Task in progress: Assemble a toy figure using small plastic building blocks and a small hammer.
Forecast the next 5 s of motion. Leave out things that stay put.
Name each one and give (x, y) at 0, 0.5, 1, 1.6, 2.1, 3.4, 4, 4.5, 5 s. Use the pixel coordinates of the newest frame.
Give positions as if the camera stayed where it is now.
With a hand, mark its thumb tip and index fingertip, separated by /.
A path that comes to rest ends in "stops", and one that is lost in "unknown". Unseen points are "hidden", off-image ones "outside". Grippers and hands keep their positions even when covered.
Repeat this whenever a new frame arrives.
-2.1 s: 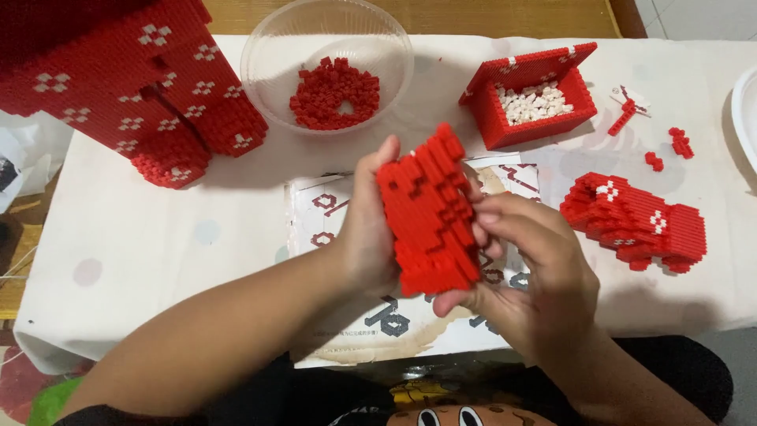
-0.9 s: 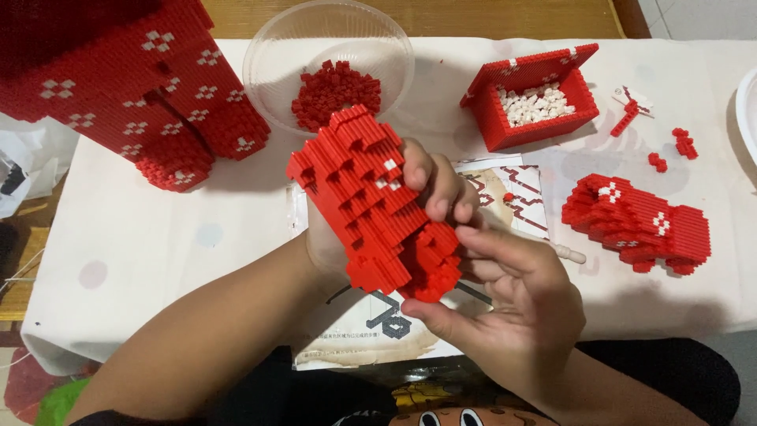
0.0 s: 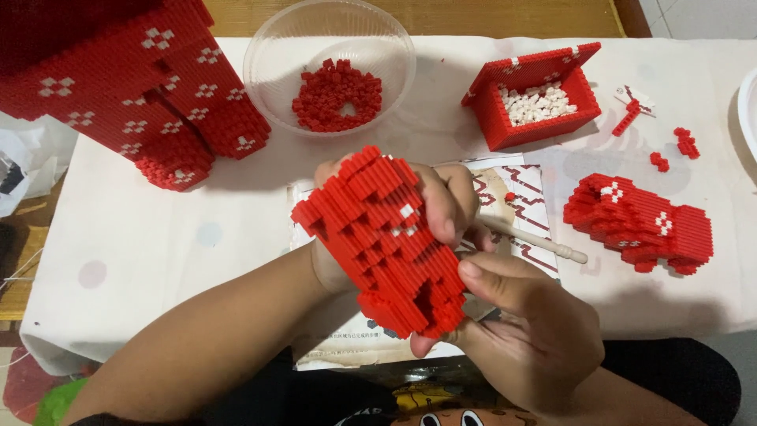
red block figure leg with white flowers: (382, 240) (418, 199) (457, 141) (455, 144) (471, 185) (542, 176) (542, 182) (562, 188) (570, 217)
left hand: (336, 158)/(439, 231) (366, 115)/(447, 163) (408, 126)/(464, 159) (399, 126)/(454, 116) (446, 147)/(465, 180) (496, 240)/(487, 153) (499, 249)/(489, 153) (497, 268)/(498, 150) (493, 247)/(520, 183)
right hand: (401, 323)/(473, 275) (440, 290)/(478, 223) (524, 206)/(480, 177) (481, 232)/(477, 180) (514, 208)/(483, 169) (526, 206)/(526, 151) (512, 225)/(530, 166) (550, 256)/(583, 108) (526, 291)/(669, 168)

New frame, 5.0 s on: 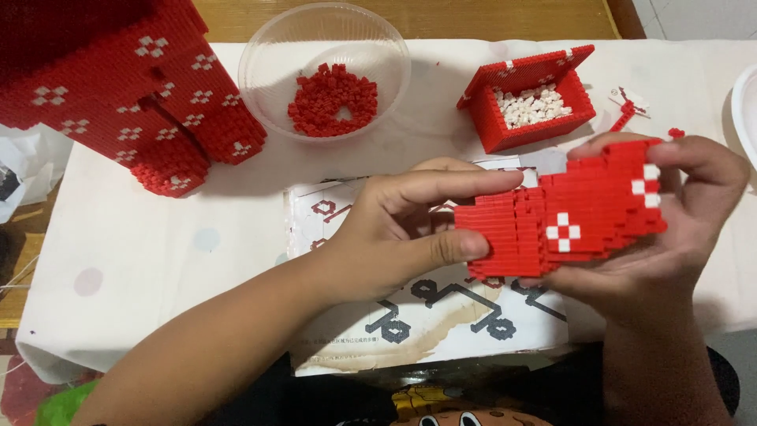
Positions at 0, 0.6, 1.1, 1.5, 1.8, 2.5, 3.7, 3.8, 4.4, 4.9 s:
red block figure leg with white flowers: (559, 213) (529, 228) (514, 195) (474, 213) (467, 230) (438, 216) (426, 221) stops
small white hammer: hidden hidden hidden hidden hidden (514, 231) (568, 251) (587, 236) (570, 246) (601, 232)
left hand: (484, 244)/(510, 180) (467, 227)/(476, 182) (498, 255)/(477, 140) (465, 229)/(481, 185) (483, 276)/(496, 188) (440, 256)/(471, 194) (424, 252)/(458, 211) (423, 251)/(459, 211) stops
right hand: (519, 288)/(655, 164) (497, 249)/(560, 174) (471, 246)/(565, 115) (482, 289)/(520, 178) (473, 291)/(521, 187) (530, 250)/(536, 240) (640, 280)/(613, 261) (641, 274)/(608, 261) (644, 282)/(615, 255) (659, 281)/(615, 243)

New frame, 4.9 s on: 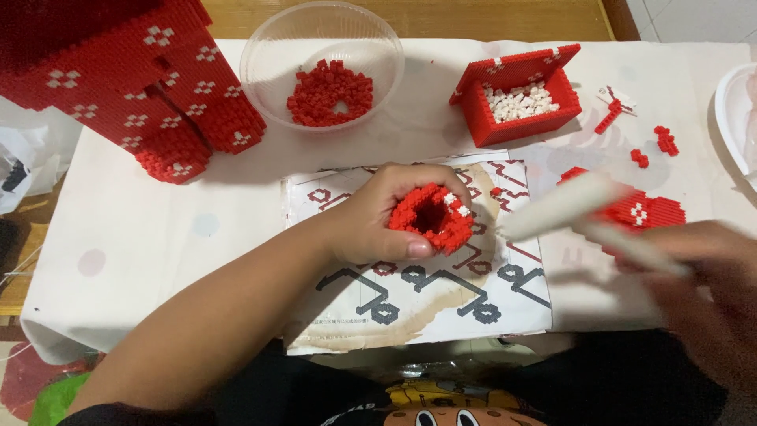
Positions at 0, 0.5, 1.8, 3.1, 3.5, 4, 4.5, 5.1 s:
red block figure leg with white flowers: (431, 219) (429, 216) (423, 175) (434, 179) (439, 182) (440, 186) (442, 192) (446, 194)
small white hammer: (603, 231) (531, 251) (604, 195) (591, 210) (521, 198) (625, 270) (518, 221) (624, 278)
left hand: (430, 249)/(465, 213) (430, 247)/(465, 212) (343, 143)/(434, 126) (476, 214)/(457, 151) (479, 212)/(454, 159) (483, 215)/(456, 165) (489, 230)/(462, 162) (489, 228)/(461, 169)
right hand: (659, 279)/(617, 242) (598, 278)/(578, 268) (651, 254)/(619, 258) (593, 262)/(586, 294) (546, 244)/(538, 230) (598, 275)/(582, 222) (548, 259)/(536, 241) (564, 255)/(560, 247)

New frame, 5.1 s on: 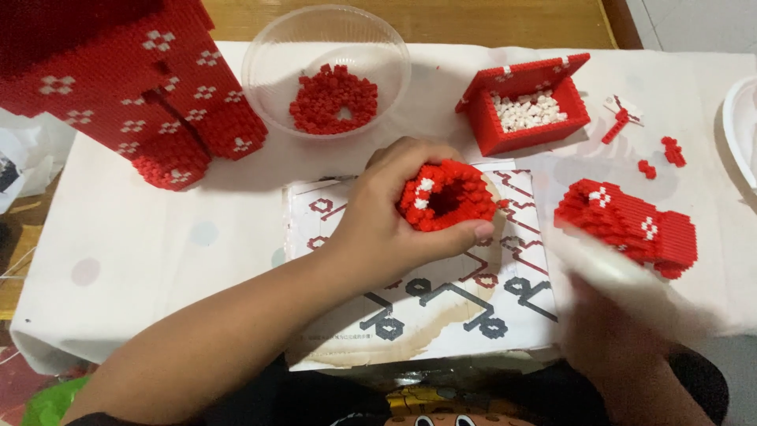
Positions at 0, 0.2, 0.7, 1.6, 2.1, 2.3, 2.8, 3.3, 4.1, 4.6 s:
red block figure leg with white flowers: (446, 198) (446, 198) (445, 197) (449, 200) (453, 202) (452, 201) (452, 200) (451, 212) stops
small white hammer: (621, 282) (611, 272) (543, 222) (702, 348) (575, 242) (612, 250) (530, 228) (551, 295) (601, 396) (524, 319)
left hand: (488, 232)/(461, 172) (489, 234)/(461, 175) (488, 231)/(460, 172) (490, 236)/(465, 177) (491, 241)/(471, 173) (491, 240)/(469, 173) (491, 238)/(470, 172) (490, 252)/(472, 178) (507, 295)/(501, 220) (501, 295)/(495, 217)
right hand: (562, 258)/(558, 250) (590, 278)/(574, 240) (563, 265)/(546, 248) (621, 296)/(618, 321) (566, 266)/(542, 220) (589, 294)/(595, 301) (543, 256)/(539, 254) (543, 292)/(602, 321) (550, 321)/(556, 317) (558, 299)/(556, 282)

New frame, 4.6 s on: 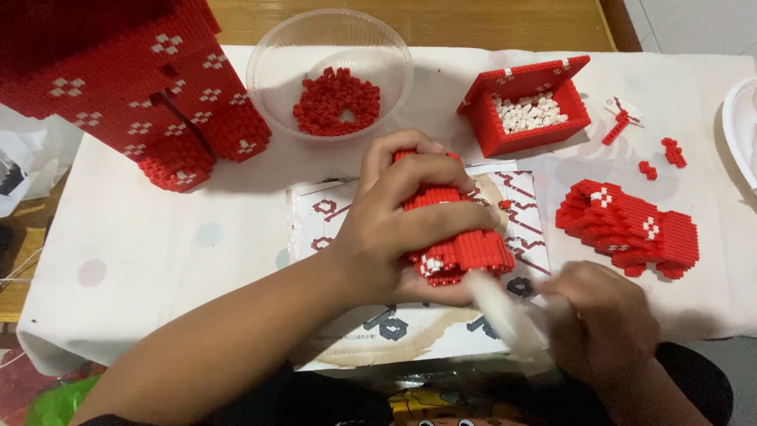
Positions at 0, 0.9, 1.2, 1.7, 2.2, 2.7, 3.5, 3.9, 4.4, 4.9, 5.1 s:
red block figure leg with white flowers: (450, 220) (442, 188) (449, 199) (452, 209) (448, 207) (448, 212) (452, 209) (442, 207) (448, 203) (463, 220) (462, 221)
red block figure leg with white flowers: (627, 227) (627, 227) (627, 227) (627, 227) (627, 227) (627, 227) (620, 227) (588, 270) (560, 226) (564, 233) (561, 233)
small white hammer: (520, 319) (636, 200) (681, 248) (689, 277) (550, 228) (516, 248) (549, 170) stops
left hand: (499, 296)/(493, 219) (476, 208)/(466, 177) (483, 238)/(469, 193) (485, 249)/(462, 195) (485, 249)/(458, 194) (476, 258)/(473, 207) (470, 261)/(470, 196) (463, 260)/(446, 186) (480, 257)/(433, 182) (485, 282)/(476, 194) (484, 291)/(474, 195)
right hand: (556, 302)/(555, 285) (619, 261)/(593, 271) (641, 291)/(611, 271) (629, 294)/(607, 287) (565, 268)/(558, 257) (530, 258)/(520, 261) (588, 253)/(625, 182) (534, 299)/(597, 213) (520, 262)/(590, 196) (517, 292)/(587, 204) (515, 292)/(586, 206)

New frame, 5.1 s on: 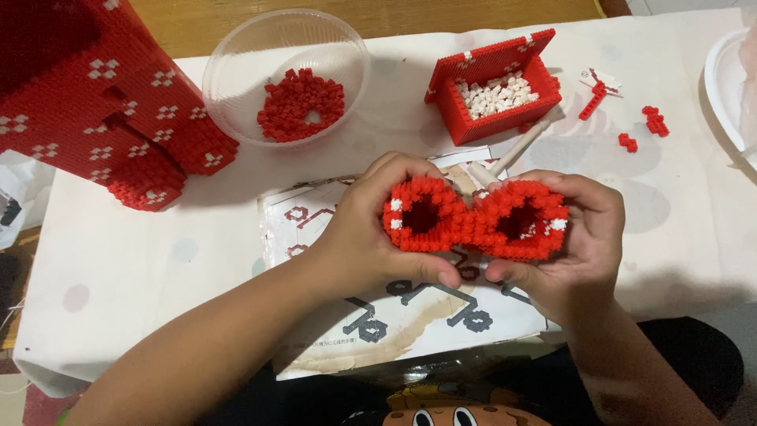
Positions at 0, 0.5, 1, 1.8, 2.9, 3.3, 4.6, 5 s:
red block figure leg with white flowers: (427, 215) (427, 217) (427, 217) (428, 217) (399, 166) (398, 165) (398, 167) (403, 170)
red block figure leg with white flowers: (518, 221) (522, 223) (522, 223) (525, 221) (628, 197) stops
left hand: (453, 285)/(438, 187) (463, 270)/(441, 189) (462, 269)/(438, 186) (462, 271)/(439, 189) (367, 128)/(420, 140) (326, 108)/(424, 155) (323, 131)/(422, 150) (345, 132)/(428, 155)
right hand: (491, 281)/(557, 187) (508, 299)/(563, 183) (510, 301)/(570, 185) (511, 298)/(571, 181) (531, 211)/(571, 153) (410, 231)/(418, 202) (419, 247)/(432, 224) (429, 254)/(440, 222)

